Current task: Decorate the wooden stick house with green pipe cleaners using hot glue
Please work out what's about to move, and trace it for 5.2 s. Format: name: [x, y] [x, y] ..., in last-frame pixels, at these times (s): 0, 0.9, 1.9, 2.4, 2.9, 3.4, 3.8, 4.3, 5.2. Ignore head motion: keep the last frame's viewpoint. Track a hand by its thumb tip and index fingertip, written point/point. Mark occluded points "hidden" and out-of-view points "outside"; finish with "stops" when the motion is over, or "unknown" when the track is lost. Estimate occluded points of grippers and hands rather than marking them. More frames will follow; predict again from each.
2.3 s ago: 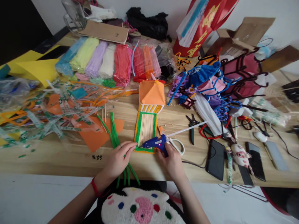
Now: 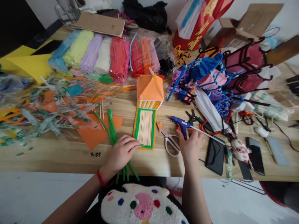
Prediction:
left hand: [139, 145]/[142, 146] [136, 139]/[134, 136] [135, 146]/[140, 145] [136, 150]/[140, 147] [135, 151]/[140, 147] [134, 152]/[140, 147] [134, 152]/[140, 147] [136, 155]/[142, 147] [135, 154]/[140, 148]
right hand: [178, 130]/[186, 130] [148, 144]/[145, 146] [149, 142]/[146, 143] [149, 144]/[147, 146] [152, 147]/[148, 146] [145, 151]/[142, 147] [145, 152]/[141, 147] [146, 151]/[141, 147] [148, 152]/[142, 147]

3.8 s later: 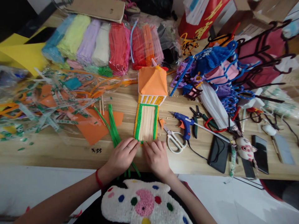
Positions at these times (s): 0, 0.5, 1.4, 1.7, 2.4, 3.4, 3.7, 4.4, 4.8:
bunch of green pipe cleaners: [115, 135] [115, 135] [115, 135] [115, 135] [115, 135] [115, 135] [111, 130] [115, 139] [116, 142]
left hand: [136, 150]/[142, 144] [137, 152]/[144, 144] [137, 151]/[141, 146] [138, 147]/[141, 145] [135, 145]/[140, 141] [104, 117]/[104, 114] [111, 124]/[102, 130] [125, 115]/[116, 123] [124, 112]/[118, 115]
right hand: [146, 149]/[143, 144] [147, 148]/[142, 144] [149, 149]/[143, 144] [149, 144]/[146, 143] [149, 147]/[144, 146] [131, 155]/[132, 151] [130, 155]/[131, 157] [173, 126]/[172, 131] [180, 124]/[188, 127]

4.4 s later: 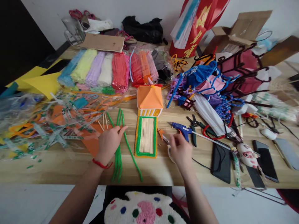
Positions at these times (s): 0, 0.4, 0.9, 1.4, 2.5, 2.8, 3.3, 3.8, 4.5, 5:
blue hot glue gun: [183, 129] [183, 129] [186, 127] [170, 141] [167, 140] [167, 140] [176, 131] [167, 124] stops
long green pipe cleaner: [129, 147] [129, 149] [126, 150] [120, 151] [120, 154] [120, 156] [120, 149] [128, 154] [183, 146] [200, 145]
bunch of green pipe cleaners: [118, 151] [118, 143] stops
left hand: [126, 128]/[118, 136] [125, 125]/[120, 128] [128, 127]/[126, 127] [135, 133]/[138, 132] [136, 135]/[139, 135] [137, 137]/[140, 136] [121, 127]/[119, 127] [109, 129]/[98, 118] [151, 146]/[149, 147] [145, 147]/[146, 147]
right hand: [171, 136]/[171, 141] [179, 133]/[187, 136] [181, 133]/[189, 133] [173, 150]/[177, 146] [174, 148]/[173, 141] [173, 148]/[172, 141] [178, 137]/[183, 133] [166, 128]/[173, 126] [169, 145]/[169, 145] [162, 147]/[163, 148]

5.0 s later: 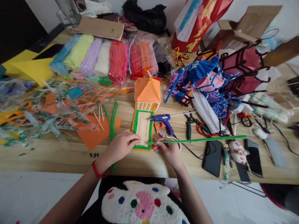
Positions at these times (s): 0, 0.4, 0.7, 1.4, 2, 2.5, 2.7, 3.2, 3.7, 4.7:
long green pipe cleaner: [194, 141] [185, 138] [182, 136] [172, 126] [169, 124] [168, 123] [168, 123] [167, 122] [173, 123] [136, 120]
left hand: [140, 140]/[141, 141] [142, 149]/[144, 147] [142, 150]/[142, 148] [144, 150]/[145, 149] [144, 150]/[149, 149] [143, 151]/[148, 150] [143, 152]/[148, 150] [146, 151]/[150, 150] [146, 152]/[149, 150] [144, 153]/[149, 151]
right hand: [157, 141]/[157, 142] [156, 142]/[156, 145] [154, 143]/[154, 147] [156, 146]/[154, 146] [156, 146]/[155, 145] [156, 146]/[155, 146] [156, 146]/[155, 146] [156, 146]/[155, 145] [154, 144]/[154, 144] [147, 136]/[147, 138]

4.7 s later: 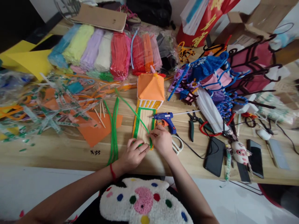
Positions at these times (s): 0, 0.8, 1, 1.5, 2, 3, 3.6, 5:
blue hot glue gun: [165, 117] [176, 114] [180, 113] [182, 115] [182, 116] [194, 132] [176, 140] [180, 138]
long green pipe cleaner: [138, 118] [141, 115] [143, 113] [142, 109] [142, 109] [144, 113] [135, 120] [141, 117]
left hand: [146, 152]/[150, 149] [146, 150]/[150, 149] [148, 150]/[153, 149] [171, 120]/[168, 118] [170, 118]/[169, 119] [154, 124]/[147, 133] [143, 131]/[138, 141] [146, 150]/[149, 148]
right hand: [149, 134]/[148, 136] [174, 122]/[177, 121] [180, 121]/[181, 121] [179, 123]/[180, 123] [180, 123]/[180, 124] [182, 135]/[184, 139] [168, 144]/[169, 146] [172, 140]/[172, 145]

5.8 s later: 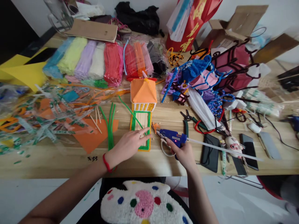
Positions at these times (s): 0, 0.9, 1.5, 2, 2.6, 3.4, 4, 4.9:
blue hot glue gun: [175, 137] [162, 128] [156, 130] [155, 129] [155, 129] [156, 126] [157, 122] [159, 117]
long green pipe cleaner: [137, 120] [123, 123] [120, 121] [120, 122] [121, 122] [120, 123] [121, 124] [123, 124]
left hand: [140, 139]/[151, 137] [143, 140]/[144, 140] [142, 140]/[141, 141] [142, 140]/[141, 141] [142, 140]/[141, 141] [142, 140]/[141, 141] [141, 137]/[141, 140] [141, 136]/[141, 139]
right hand: [168, 140]/[169, 143] [160, 134]/[164, 139] [156, 137]/[162, 138] [155, 136]/[159, 136] [155, 137]/[159, 135] [155, 134]/[163, 133] [157, 129]/[165, 131] [157, 124]/[160, 125]

